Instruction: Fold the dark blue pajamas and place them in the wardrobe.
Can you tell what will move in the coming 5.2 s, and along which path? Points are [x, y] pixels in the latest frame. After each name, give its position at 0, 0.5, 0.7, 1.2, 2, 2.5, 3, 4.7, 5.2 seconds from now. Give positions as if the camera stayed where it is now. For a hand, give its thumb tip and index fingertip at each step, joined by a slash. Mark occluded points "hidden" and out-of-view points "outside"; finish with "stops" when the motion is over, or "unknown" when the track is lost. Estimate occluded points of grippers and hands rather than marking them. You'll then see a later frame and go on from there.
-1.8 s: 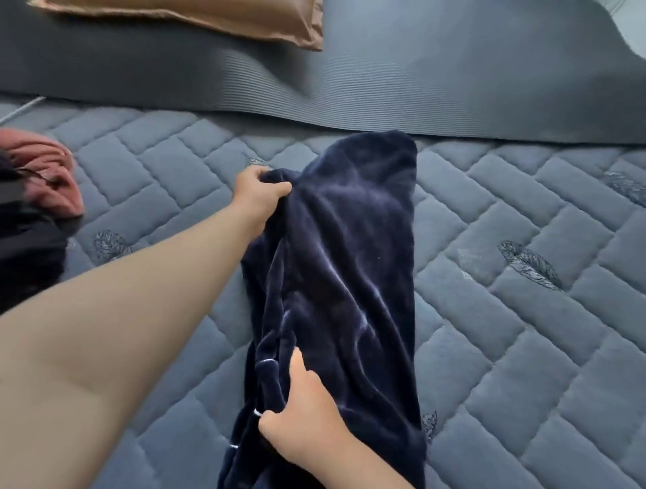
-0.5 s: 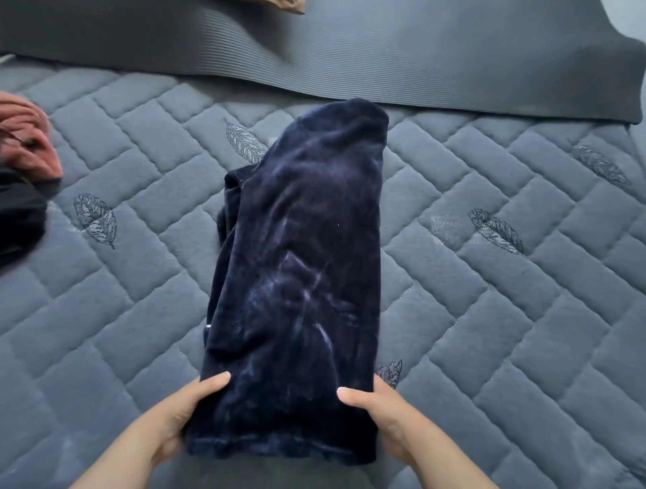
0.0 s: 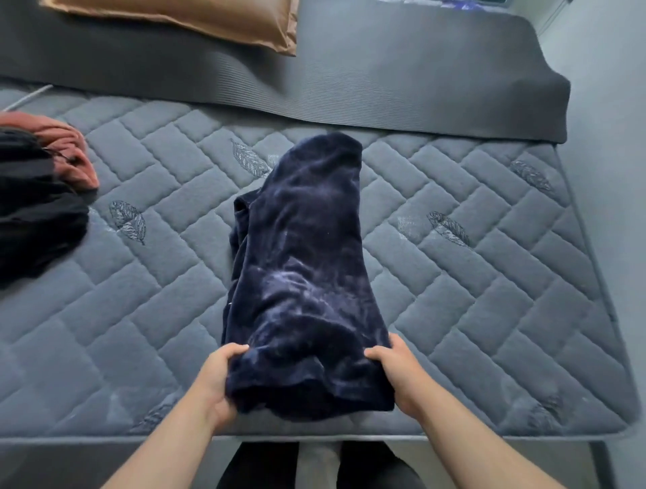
dark blue velvet pajamas: [305, 287] [309, 347] [310, 364] [319, 272] [309, 270] [304, 265] [306, 271] hidden hidden
left hand: [255, 351]/[267, 360] [240, 431]/[254, 429] [238, 403]/[263, 388] [266, 222]/[268, 216] [299, 241]/[294, 225] [297, 238]/[293, 222] [276, 275]/[268, 273] unknown
right hand: [364, 359]/[361, 340] [397, 436]/[376, 403] [405, 438]/[381, 410] [387, 234]/[364, 232] [316, 247]/[323, 227] [313, 243]/[320, 225] [348, 275]/[346, 275] unknown

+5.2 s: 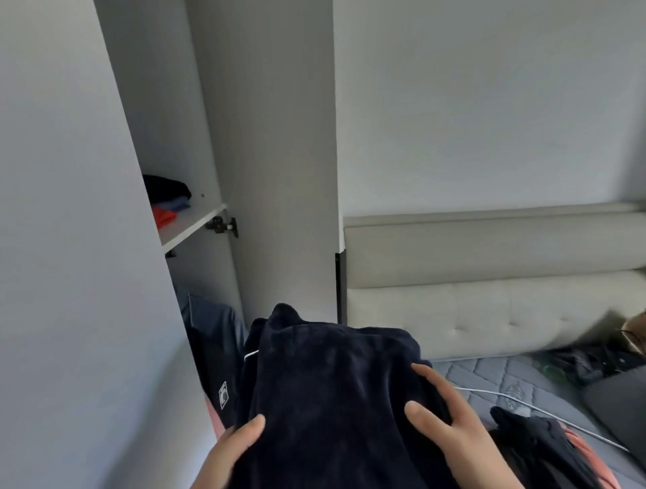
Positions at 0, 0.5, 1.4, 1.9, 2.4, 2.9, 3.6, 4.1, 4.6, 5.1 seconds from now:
dark blue velvet pajamas: [338, 403] [256, 338] [236, 211] [184, 173] [147, 147] [120, 128] [109, 135] [112, 145] [102, 152] [127, 129]
right hand: [400, 408]/[409, 367] [321, 322]/[325, 285] [279, 220]/[288, 190] unknown

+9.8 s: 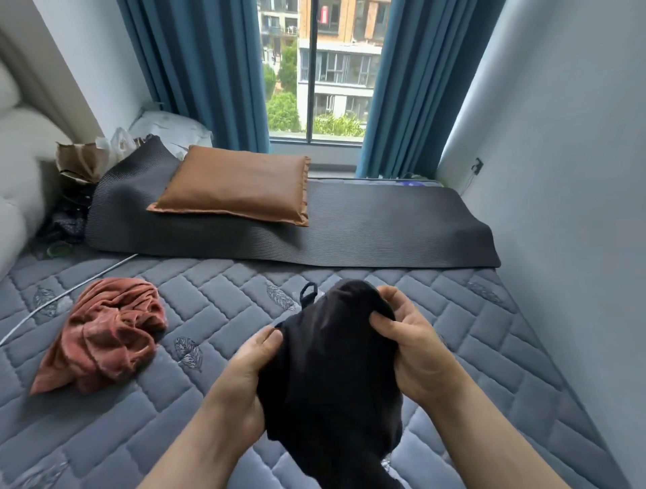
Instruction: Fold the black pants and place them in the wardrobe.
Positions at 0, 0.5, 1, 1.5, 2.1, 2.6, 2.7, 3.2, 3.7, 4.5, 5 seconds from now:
black shorts with yellow print: [331, 383] [350, 349] [283, 358] [229, 284] [237, 289] [277, 292] [282, 301] [380, 420] [374, 382] [339, 349] [339, 351]
left hand: [288, 337]/[307, 332] [306, 272]/[321, 260] [232, 226]/[241, 209] [139, 116]/[156, 86] [86, 110]/[95, 83] [135, 156]/[143, 151] [135, 168]/[146, 157] [169, 283]/[193, 249] [267, 346]/[260, 336] [282, 300]/[283, 299] [304, 301]/[292, 289]
right hand: [365, 320]/[369, 296] [420, 348]/[388, 329] [339, 340]/[334, 343] [327, 327]/[316, 274] [425, 248]/[421, 248] [463, 187]/[470, 156] [470, 194]/[473, 162] [600, 284]/[589, 275] [497, 356]/[478, 349] [391, 300]/[392, 297] [364, 304]/[370, 292]

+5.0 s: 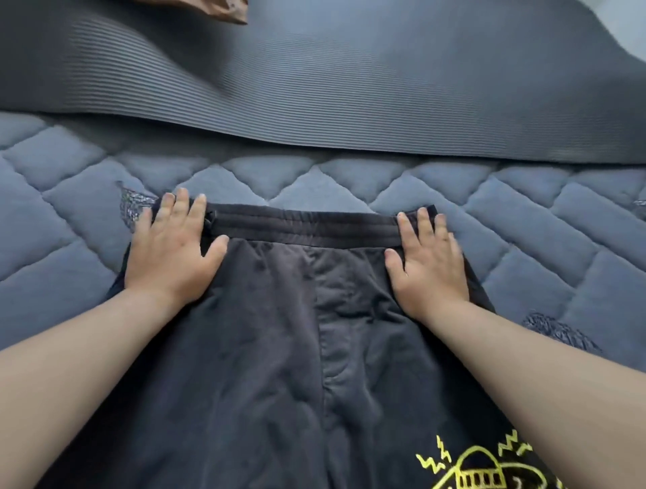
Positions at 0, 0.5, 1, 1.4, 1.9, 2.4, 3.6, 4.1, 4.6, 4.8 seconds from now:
black shorts with yellow print: [313, 368] [315, 405] [397, 470] outside outside outside outside [177, 434] [204, 402] [188, 420]
left hand: [222, 236]/[197, 201] [411, 290]/[432, 264] [458, 243]/[463, 248] [398, 219]/[381, 230] [109, 250]/[106, 195] outside outside [40, 297]/[25, 291] [187, 377]/[168, 309] [103, 405]/[82, 356]
right hand: [388, 249]/[402, 217] [504, 420]/[500, 376] outside outside outside outside outside [317, 297]/[307, 320] [297, 320]/[296, 340] [290, 345]/[286, 372]

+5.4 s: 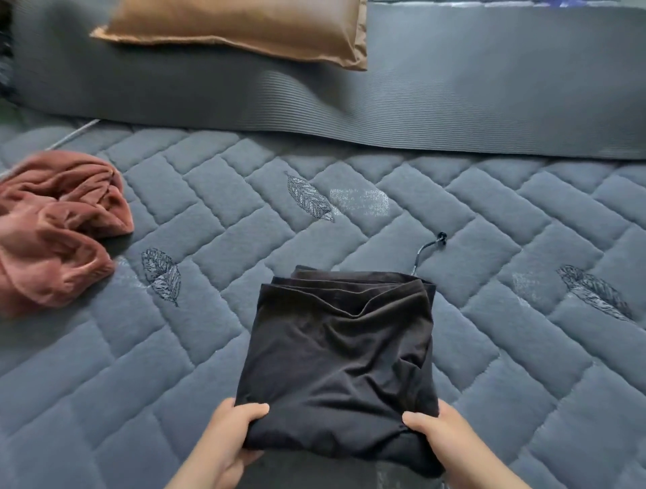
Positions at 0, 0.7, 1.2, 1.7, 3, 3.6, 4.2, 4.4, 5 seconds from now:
black shorts with yellow print: [341, 363] [360, 323] [348, 321] [350, 335] hidden hidden hidden hidden hidden
left hand: [274, 410]/[268, 401] [342, 324]/[323, 278] [339, 325]/[324, 288] [289, 323]/[287, 322] unknown
right hand: [400, 425]/[397, 411] [415, 305]/[443, 285] [380, 312]/[398, 285] [392, 323]/[386, 330] unknown

